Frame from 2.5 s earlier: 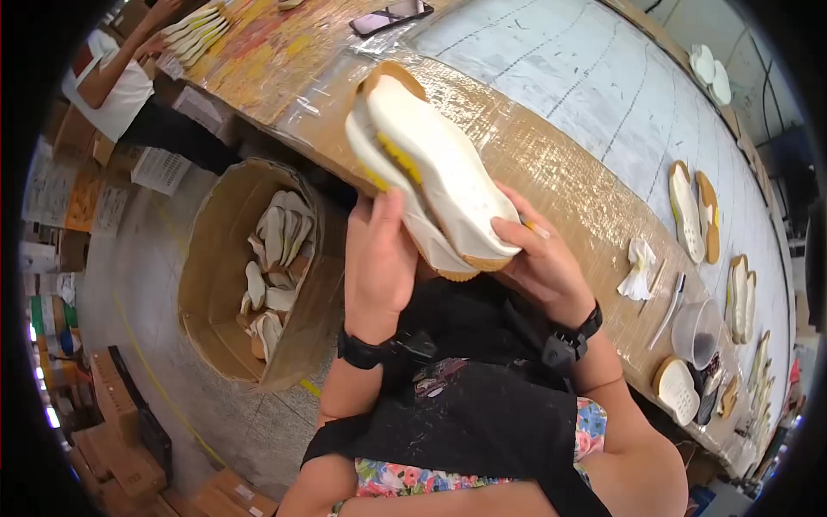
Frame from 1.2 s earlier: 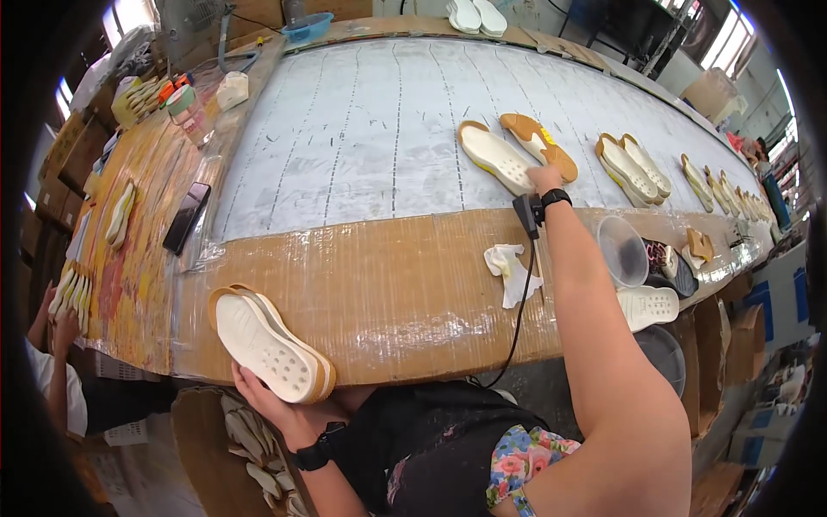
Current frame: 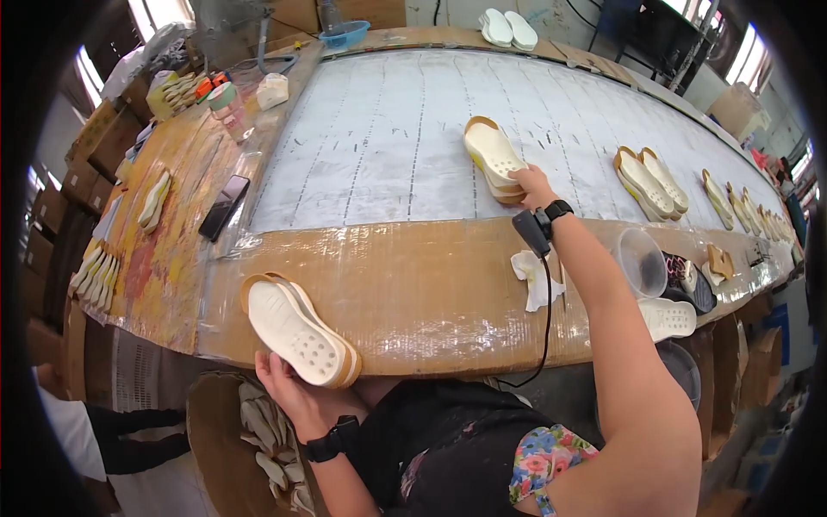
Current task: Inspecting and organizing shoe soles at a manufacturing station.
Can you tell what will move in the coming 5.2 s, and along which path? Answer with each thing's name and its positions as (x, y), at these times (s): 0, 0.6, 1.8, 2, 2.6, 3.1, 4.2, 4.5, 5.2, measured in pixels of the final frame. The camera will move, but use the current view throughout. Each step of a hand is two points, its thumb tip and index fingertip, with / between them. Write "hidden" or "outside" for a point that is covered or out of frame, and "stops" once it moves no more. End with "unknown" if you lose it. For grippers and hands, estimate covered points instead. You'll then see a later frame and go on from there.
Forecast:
pair of white and tan shoe soles: (300, 331) (265, 357) stops
white and tan shoe sole: (494, 155) (336, 347) (375, 358) (316, 407) (313, 395) (312, 437) (334, 398) (389, 370) (405, 416)
white and tan shoe sole: (498, 178) (323, 365) (359, 372) (353, 390) (362, 407) (310, 433) (259, 400) (285, 412) (362, 438)
thin pen-like tool with yellow band: hidden hidden hidden hidden hidden (466, 346) (473, 396) (496, 402) (550, 415)
left hand: (271, 357)/(264, 349) (295, 362)/(287, 335) (330, 391)/(318, 375) (319, 388)/(305, 364) (307, 385)/(292, 348) (335, 442)/(300, 363) (279, 409)/(295, 359) (311, 402)/(349, 345) (370, 417)/(322, 368)
right hand: (510, 170)/(513, 167) (444, 340)/(421, 326) (463, 371)/(437, 344) (457, 371)/(434, 341) (451, 377)/(433, 343) (475, 358)/(426, 300) (438, 439)/(418, 364) (439, 407)/(424, 346) (509, 433)/(481, 398)

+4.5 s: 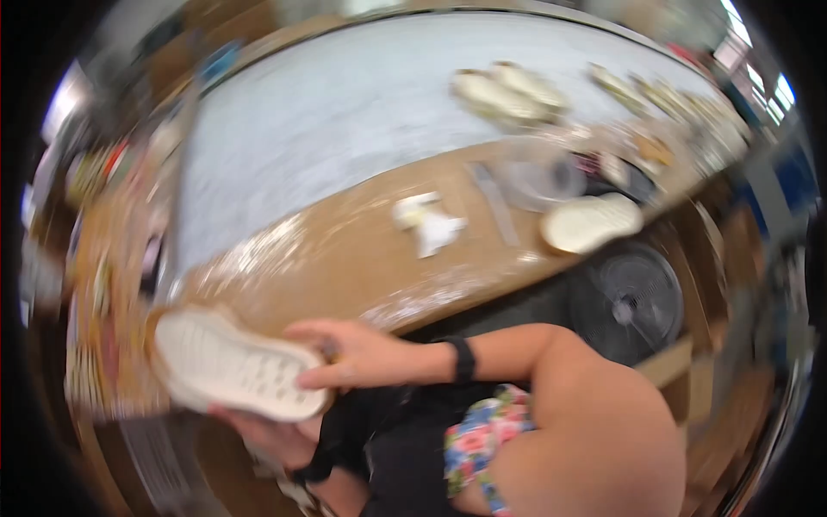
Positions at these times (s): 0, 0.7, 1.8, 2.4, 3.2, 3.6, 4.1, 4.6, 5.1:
white and tan shoe sole: (239, 364) (232, 386) (774, 128) hidden hidden hidden hidden hidden hidden
white and tan shoe sole: (197, 420) (236, 425) (282, 343) (244, 345) (252, 348) (223, 358) stops
white and tan shoe sole: (494, 96) (494, 96) (494, 96) (494, 96) (468, 101) (357, 117) (256, 288) (246, 298) (256, 298)
white and tan shoe sole: (488, 109) (488, 109) (488, 109) (488, 109) (464, 116) (343, 133) (238, 328) (220, 348) (215, 365)
thin pen-like tool with yellow band: (344, 372) (395, 374) hidden hidden hidden hidden hidden (358, 301) (376, 302)
left hand: (214, 411)/(227, 354) (246, 411)/(211, 380) (259, 353)/(270, 321) (233, 346)/(210, 340) (245, 358)/(223, 355) (227, 383)/(192, 385) (314, 349)/(256, 331) (321, 383)/(257, 351) (216, 405)/(209, 381)
right hand: (305, 388)/(289, 334) (353, 402)/(319, 371) (763, 168)/(742, 141) (408, 120)/(410, 117) (493, 117)/(505, 117) (381, 142)/(371, 141) (330, 299)/(312, 294) (323, 321)/(306, 315) (335, 315)/(319, 300)

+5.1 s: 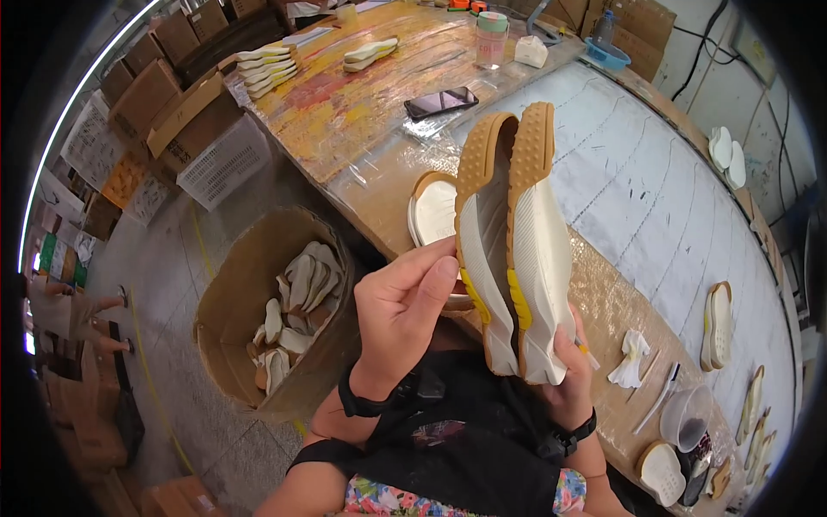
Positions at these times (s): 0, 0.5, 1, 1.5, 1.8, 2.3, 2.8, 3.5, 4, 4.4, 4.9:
white and tan shoe sole: (539, 246) (533, 258) (527, 229) (471, 220) (478, 222) (476, 239) stops
white and tan shoe sole: (486, 246) (477, 257) (436, 253) (396, 272) (422, 281) (433, 288) (447, 298) (531, 286) hidden hidden hidden
pair of white and tan shoe soles: (717, 324) (717, 324) (717, 324) (717, 324) (717, 324) (717, 324) (717, 324) (717, 324) (717, 324) (717, 324) (695, 296)
thin pen-like tool with yellow band: (585, 352) (584, 365) (617, 350) (552, 307) (512, 281) (558, 303) (501, 360) (602, 370) hidden hidden hidden
left hand: (445, 264)/(456, 241) (447, 277)/(456, 258) (464, 310)/(430, 252) (404, 309)/(377, 271) (418, 330)/(404, 275) (416, 359)/(413, 287) (425, 385)/(432, 307) (443, 306)/(499, 260) (483, 303)/(515, 284) (429, 332)/(456, 326) (435, 327)/(456, 330)
right hand: (562, 326)/(549, 297) (563, 339)/(553, 309) (593, 318)/(611, 286) (522, 244)/(524, 226) (497, 253)/(504, 232) (539, 278)/(530, 235) (467, 341)/(451, 306) (581, 371)/(572, 350) (757, 464)/(766, 439) (717, 327)/(721, 330) (700, 320)/(698, 328)

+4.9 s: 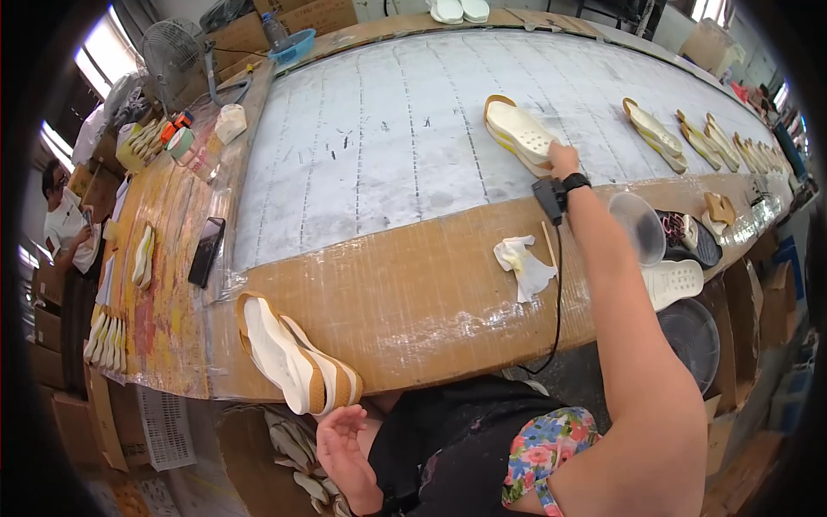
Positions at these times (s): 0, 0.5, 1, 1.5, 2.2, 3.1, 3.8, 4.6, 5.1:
pair of white and tan shoe soles: (318, 363) (318, 363) (318, 363) (318, 363) hidden (311, 344) (299, 340) (308, 490) hidden
white and tan shoe sole: (300, 358) (300, 358) (300, 358) (300, 358) hidden (299, 349) (299, 359) (314, 499) hidden
white and tan shoe sole: (277, 352) (277, 352) (277, 352) (277, 352) hidden (289, 354) (300, 379) (319, 506) hidden
pair of white and tan shoe soles: (522, 134) (403, 172) (353, 337) (365, 342) (322, 354) (269, 366) (293, 406) outside hidden
thin pen-like tool with yellow band: hidden hidden hidden (476, 348) (415, 393) hidden hidden (316, 465) (320, 342)
left hand: (322, 430)/(341, 412) (358, 413)/(357, 387) (311, 381)/(283, 348) (330, 394)/(288, 371) (289, 403)/(293, 359) (249, 400)/(257, 377) (289, 435)/(287, 418) outside/(342, 510) outside/(257, 499)
right hand: (545, 145)/(552, 151) (467, 196)/(447, 191) (455, 352)/(428, 316) (456, 370)/(426, 329) (401, 458)/(357, 373) (327, 375)/(314, 346) (312, 381)/(305, 360) (307, 479)/(295, 468) (298, 271)/(296, 261)

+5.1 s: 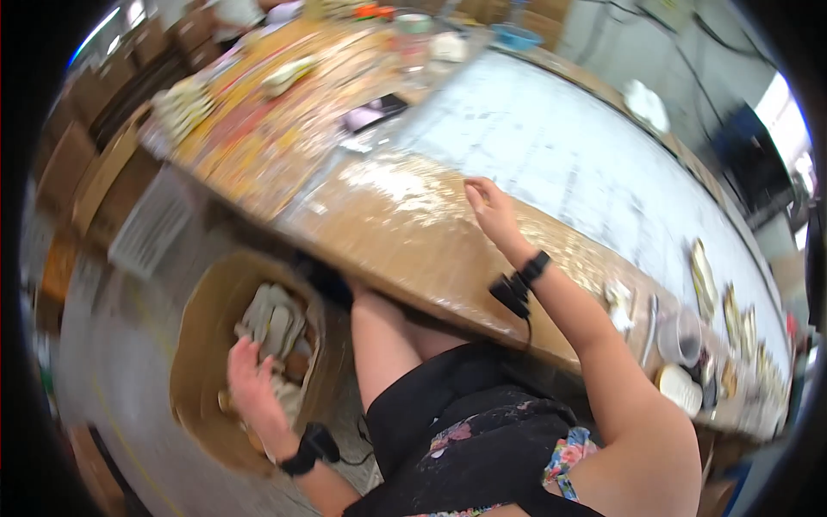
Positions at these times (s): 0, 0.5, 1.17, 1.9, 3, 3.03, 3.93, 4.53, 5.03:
thin pen-like tool with yellow band: (435, 257) (506, 183) (507, 182) (508, 184) hidden hidden (497, 192) stops
left hand: (246, 386)/(235, 351) (382, 490)/(386, 454) (529, 430)/(590, 382) (538, 428)/(587, 406) (416, 449)/(452, 432) (397, 459)/(433, 437) (434, 346)/(438, 341) (432, 333)/(436, 332) (431, 332)/(435, 331)
right hand: (468, 190)/(467, 181) (492, 183)/(495, 184) (492, 181)/(494, 184) (494, 183)/(496, 185) (490, 183)/(487, 188) (492, 184)/(488, 190) (490, 189)/(492, 189) stops

